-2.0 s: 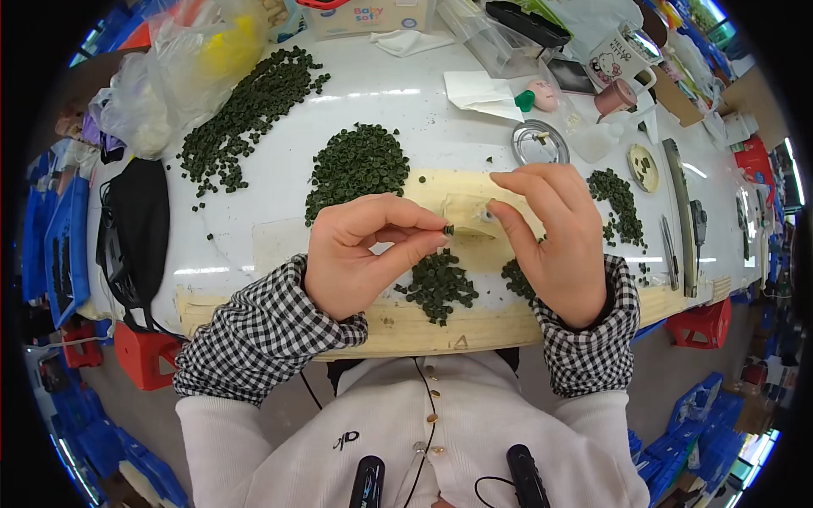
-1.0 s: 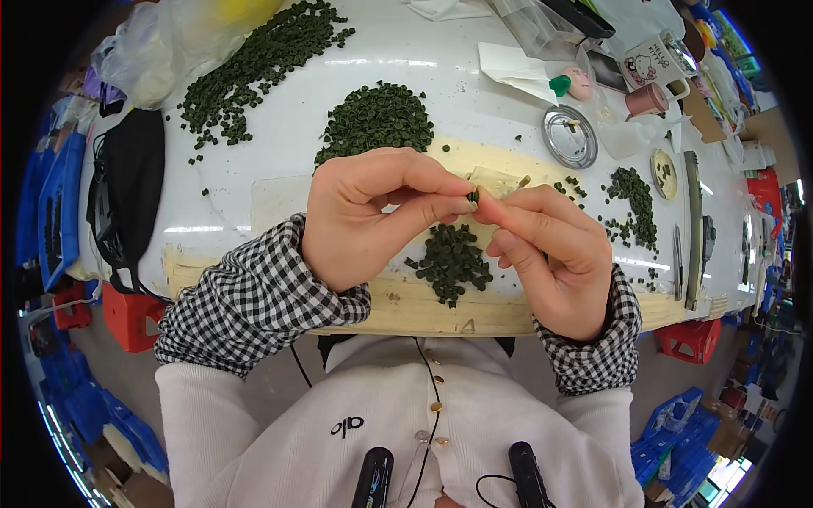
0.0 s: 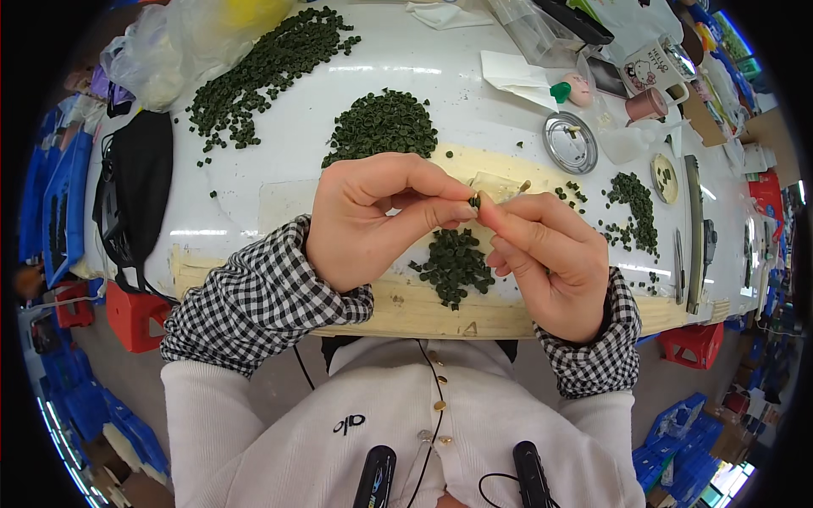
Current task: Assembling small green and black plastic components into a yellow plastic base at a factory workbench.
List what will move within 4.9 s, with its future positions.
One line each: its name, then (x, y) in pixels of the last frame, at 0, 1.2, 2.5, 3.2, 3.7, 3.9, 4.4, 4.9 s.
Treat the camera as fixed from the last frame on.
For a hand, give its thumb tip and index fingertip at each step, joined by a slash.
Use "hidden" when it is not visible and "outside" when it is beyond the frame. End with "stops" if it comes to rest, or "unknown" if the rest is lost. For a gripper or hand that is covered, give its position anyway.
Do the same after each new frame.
small dark green plastic piece: hidden (451, 153) (481, 224) (485, 234) (474, 192) (477, 197) (477, 206) (479, 211)
small dark green plastic disc: hidden hidden (520, 233) (491, 234) (478, 192) (482, 197) (483, 206) (484, 211)
left hand: (450, 211)/(464, 195) (439, 155)/(446, 143) (468, 228)/(485, 202) (471, 244)/(469, 225) (456, 206)/(461, 183) (460, 213)/(471, 187) (457, 216)/(471, 201) (463, 221)/(474, 198)
right hand: (504, 242)/(479, 201) (530, 278)/(533, 266) (529, 240)/(511, 216) (494, 249)/(492, 221) (497, 246)/(488, 194) (497, 247)/(485, 203) (499, 250)/(486, 209) (503, 249)/(490, 210)

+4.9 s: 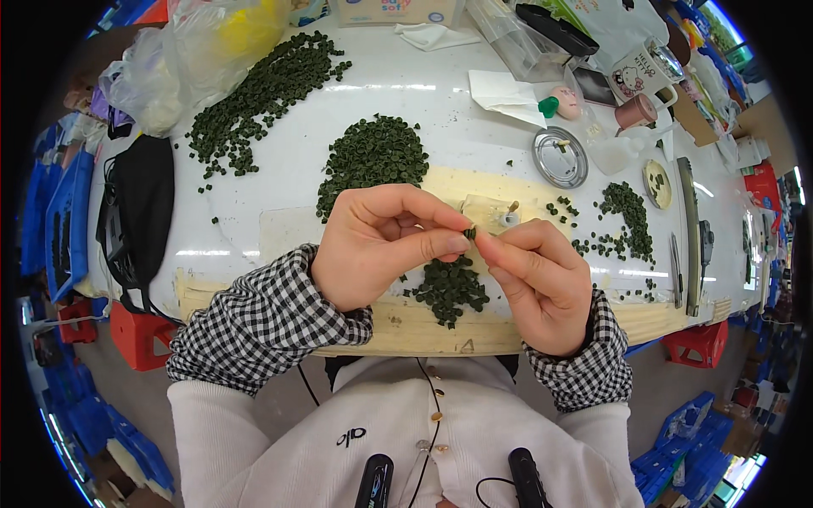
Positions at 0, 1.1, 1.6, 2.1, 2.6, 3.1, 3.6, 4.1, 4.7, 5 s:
thin needle applicator with wooden handle: (512, 208) (534, 231) (496, 243) (521, 209) (510, 209) stops
small dark green plastic piece: (467, 234) (468, 241) (470, 249) (466, 241) (460, 220) (461, 229) (460, 230) (461, 260) hidden hidden
small dark green plastic disc: (473, 234) (473, 241) (475, 249) (471, 241) (464, 220) (465, 229) (465, 229) (466, 260) hidden hidden
left hand: (452, 245)/(463, 221) (451, 251)/(462, 232) (449, 257)/(463, 240) (446, 249)/(462, 232) (441, 233)/(450, 215) (441, 242)/(459, 224) (439, 241)/(457, 222) (438, 271)/(451, 261) (411, 197)/(411, 188) (412, 193)/(407, 186)
right hand: (493, 268)/(478, 233) (537, 222)/(546, 212) (511, 230)/(508, 222) (532, 203)/(543, 198) (496, 255)/(483, 215) (486, 265)/(469, 228) (486, 262)/(470, 228) (553, 255)/(558, 248) (539, 274)/(546, 268) (546, 268)/(546, 253)

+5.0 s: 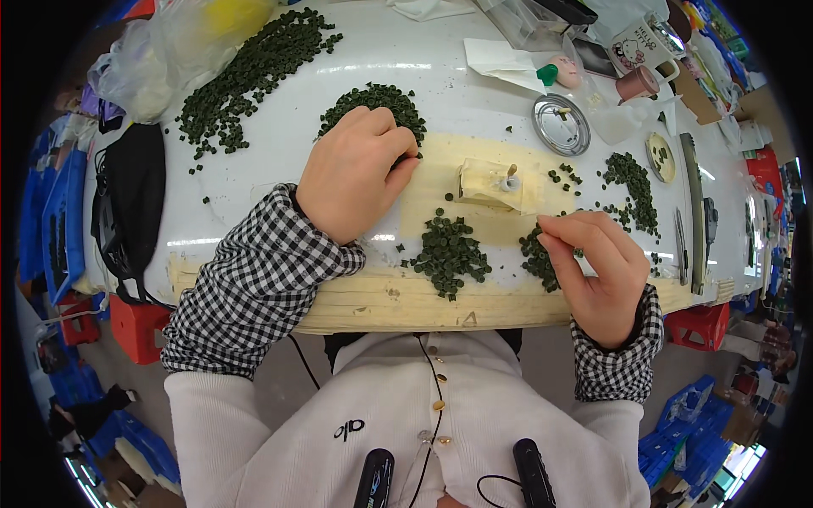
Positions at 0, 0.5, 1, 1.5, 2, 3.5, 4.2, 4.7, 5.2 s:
small dark green plastic piece: (418, 156) (443, 173) (460, 189) (464, 199) (474, 210) (464, 184) stops
small dark green plastic disc: hidden (505, 206) (501, 200) (490, 202) (479, 209) (469, 183) (468, 186) stops
left hand: (408, 161)/(403, 154) (428, 174)/(433, 157) (440, 194)/(452, 176) (448, 209)/(457, 184) (448, 230)/(461, 209) (442, 201)/(455, 173) (437, 201)/(454, 179) stops
right hand: (551, 236)/(551, 219) (512, 223)/(493, 190) (509, 215)/(487, 183) (499, 219)/(483, 191) (488, 223)/(474, 198) (490, 226)/(473, 178) (489, 229)/(470, 182) (484, 235)/(468, 189) (541, 175)/(544, 143)

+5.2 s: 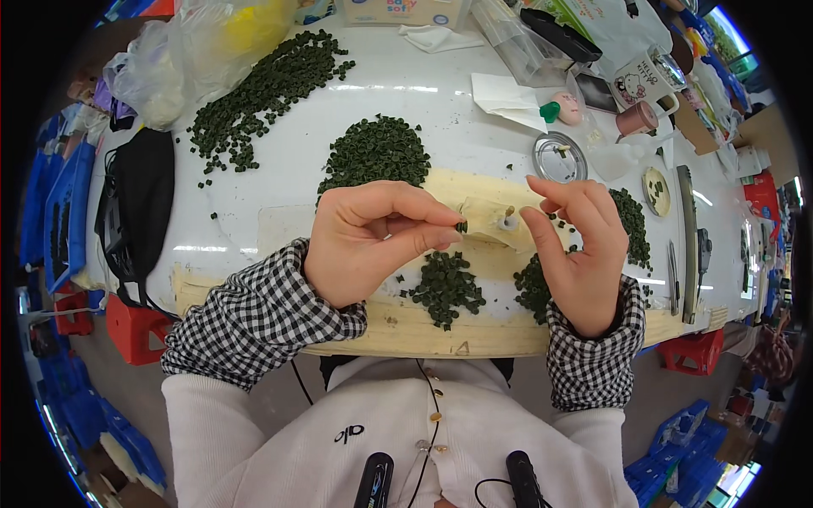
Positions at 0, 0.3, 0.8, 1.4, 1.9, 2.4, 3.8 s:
thin needle applicator with wooden handle: (509, 213) (509, 210) (508, 248) (513, 245) (509, 213) stops
small dark green plastic piece: (460, 227) (461, 229) (470, 256) (470, 257) (461, 235) (458, 230) hidden
small dark green plastic disc: (465, 227) (466, 229) (475, 256) (475, 257) (466, 235) (463, 229) hidden
left hand: (438, 236)/(451, 221) (438, 239)/(451, 224) (447, 264)/(462, 248) (446, 266)/(462, 249) (441, 249)/(455, 229) (438, 243)/(454, 223) (405, 189)/(402, 183)
right hand: (536, 213)/(540, 184) (523, 212)/(531, 203) (530, 233)/(524, 224) (538, 227)/(534, 219) (531, 216)/(539, 206) (479, 265)/(471, 226) (532, 286)/(536, 273)

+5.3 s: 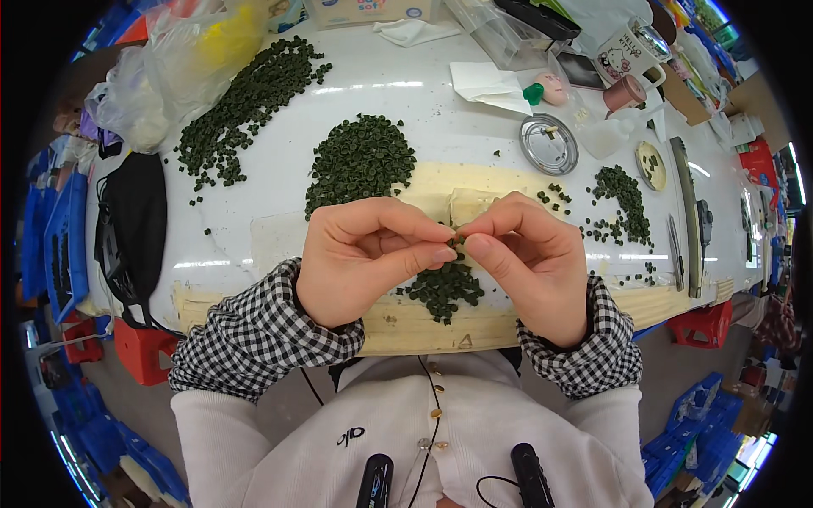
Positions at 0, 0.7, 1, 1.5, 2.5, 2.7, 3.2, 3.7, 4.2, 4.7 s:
thin needle applicator with wooden handle: (496, 203) (496, 203) (496, 203) (496, 203) (496, 203) (496, 203) (496, 203) (496, 203) (550, 217) (485, 240)
small dark green plastic piece: (451, 241) (450, 232) (444, 218) (447, 217) (446, 222) (447, 223) (447, 233) (443, 219) (450, 230) (454, 244)
small dark green plastic disc: (461, 239) (454, 231) (449, 216) (453, 216) (451, 222) (452, 222) (451, 232) (448, 218) (455, 230) (459, 243)
left hand: (435, 256)/(441, 235) (425, 245)/(438, 228) (429, 227)/(434, 212) (427, 230)/(439, 206) (425, 234)/(439, 214) (423, 234)/(439, 214) (426, 242)/(441, 225) (417, 231)/(431, 216) (426, 240)/(440, 225) (430, 250)/(447, 237)
right hand: (471, 247)/(465, 237) (470, 254)/(457, 225) (480, 255)/(463, 213) (478, 262)/(457, 216) (479, 264)/(455, 222) (480, 264)/(456, 221) (476, 271)/(453, 232) (517, 215)/(522, 176) (544, 214)/(557, 203) (503, 233)/(502, 217)

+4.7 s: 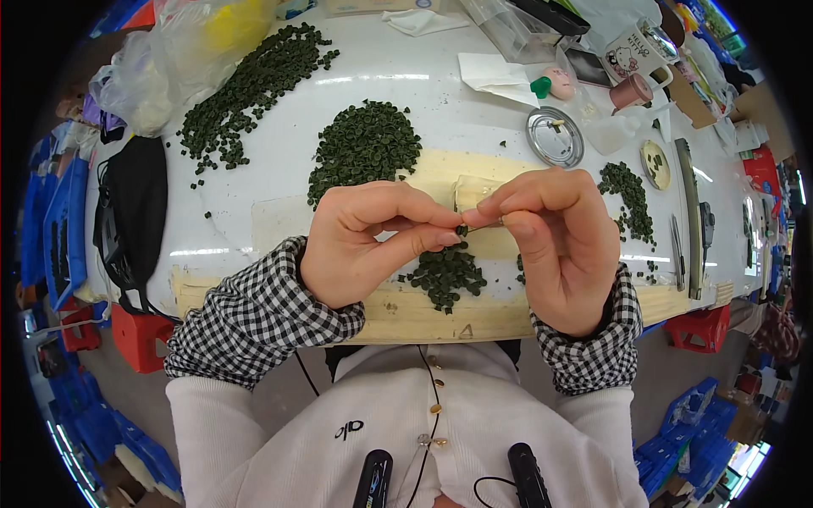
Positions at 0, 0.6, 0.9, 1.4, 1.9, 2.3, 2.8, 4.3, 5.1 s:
thin needle applicator with wooden handle: (493, 225) (513, 187) (505, 188) stops
small dark green plastic piece: (460, 230) (458, 225) (451, 211) (450, 215) (450, 217) (452, 218) hidden hidden hidden
small dark green plastic disc: (465, 230) (463, 225) (457, 210) (455, 214) (455, 216) (457, 218) hidden hidden hidden
small dark green plastic piece: hidden hidden hidden hidden hidden hidden hidden (454, 226) (461, 246)
small dark green plastic disc: hidden hidden hidden hidden hidden hidden hidden (488, 236) (468, 249)
left hand: (435, 236)/(453, 222) (430, 231)/(448, 218) (427, 221)/(443, 207) (430, 227)/(445, 208) (426, 225)/(445, 210) (429, 231)/(439, 217) (399, 210)/(405, 199) (437, 230)/(450, 214) (444, 248)/(452, 238)
right hand: (511, 219)/(510, 203) (525, 182)/(535, 175) (522, 216)/(517, 186) (480, 254)/(459, 212) (478, 254)/(457, 216) (538, 228)/(536, 209) (528, 267)/(531, 259) (491, 256)/(487, 225) (477, 259)/(469, 239)

